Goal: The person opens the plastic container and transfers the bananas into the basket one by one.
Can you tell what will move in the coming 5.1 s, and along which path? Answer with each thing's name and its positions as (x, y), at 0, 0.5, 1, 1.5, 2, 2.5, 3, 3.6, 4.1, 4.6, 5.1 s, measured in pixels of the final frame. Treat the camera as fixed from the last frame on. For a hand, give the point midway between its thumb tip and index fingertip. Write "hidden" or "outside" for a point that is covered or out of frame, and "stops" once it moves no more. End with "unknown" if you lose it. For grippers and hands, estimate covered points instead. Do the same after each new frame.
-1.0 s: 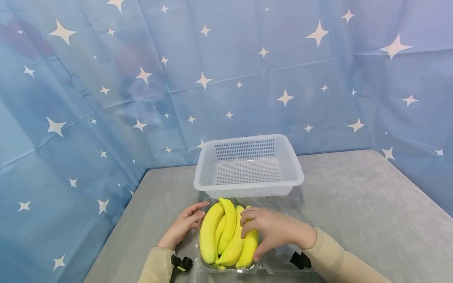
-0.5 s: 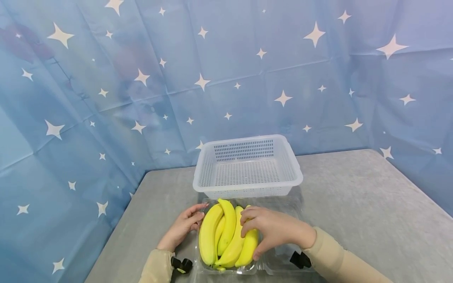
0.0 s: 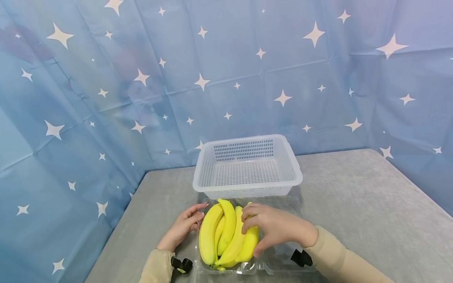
yellow banana: (252, 237) (255, 231) (257, 225) (259, 222) (260, 220) (260, 216) (262, 213) (261, 209) (263, 200) (264, 190) (264, 180)
right hand: (255, 246) (256, 239) (260, 235) (262, 231) (264, 229) (263, 226) (264, 222) (265, 216) (267, 207) (268, 196) (268, 186)

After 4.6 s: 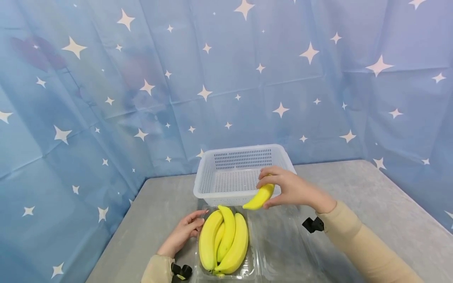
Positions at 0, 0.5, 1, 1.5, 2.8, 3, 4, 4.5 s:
yellow banana: (264, 194) (266, 183) (265, 182) (261, 180) (262, 182) (261, 181) (264, 184) (261, 184)
right hand: (268, 200) (268, 191) (267, 184) (266, 182) (266, 183) (266, 183) (268, 186) (265, 186)

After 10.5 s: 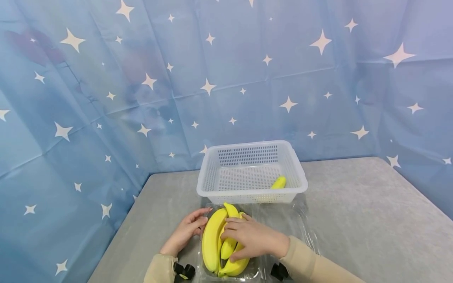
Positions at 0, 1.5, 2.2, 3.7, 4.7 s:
yellow banana: (232, 230) (233, 231) (233, 232) (239, 240) (239, 240)
right hand: (231, 250) (233, 252) (234, 253) (237, 254) (240, 250)

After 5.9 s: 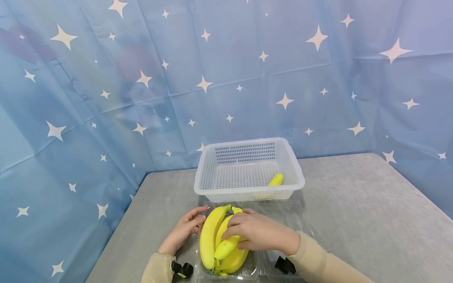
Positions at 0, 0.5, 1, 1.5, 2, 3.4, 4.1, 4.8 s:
yellow banana: (236, 233) (236, 232) (236, 230) (236, 229) (237, 225) (240, 220) (242, 212) (248, 209)
right hand: (236, 246) (236, 244) (237, 243) (238, 240) (240, 236) (242, 230) (244, 223) (248, 218)

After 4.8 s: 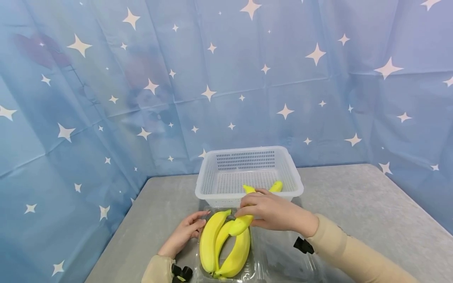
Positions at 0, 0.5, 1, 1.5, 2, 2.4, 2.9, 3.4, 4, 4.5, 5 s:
yellow banana: (249, 211) (254, 204) (256, 199) (258, 194) (260, 188) (262, 183) (263, 178) (264, 175) (265, 172) (268, 167) (269, 168)
right hand: (249, 221) (255, 214) (260, 208) (261, 203) (263, 198) (264, 193) (266, 187) (267, 183) (267, 180) (269, 174) (271, 174)

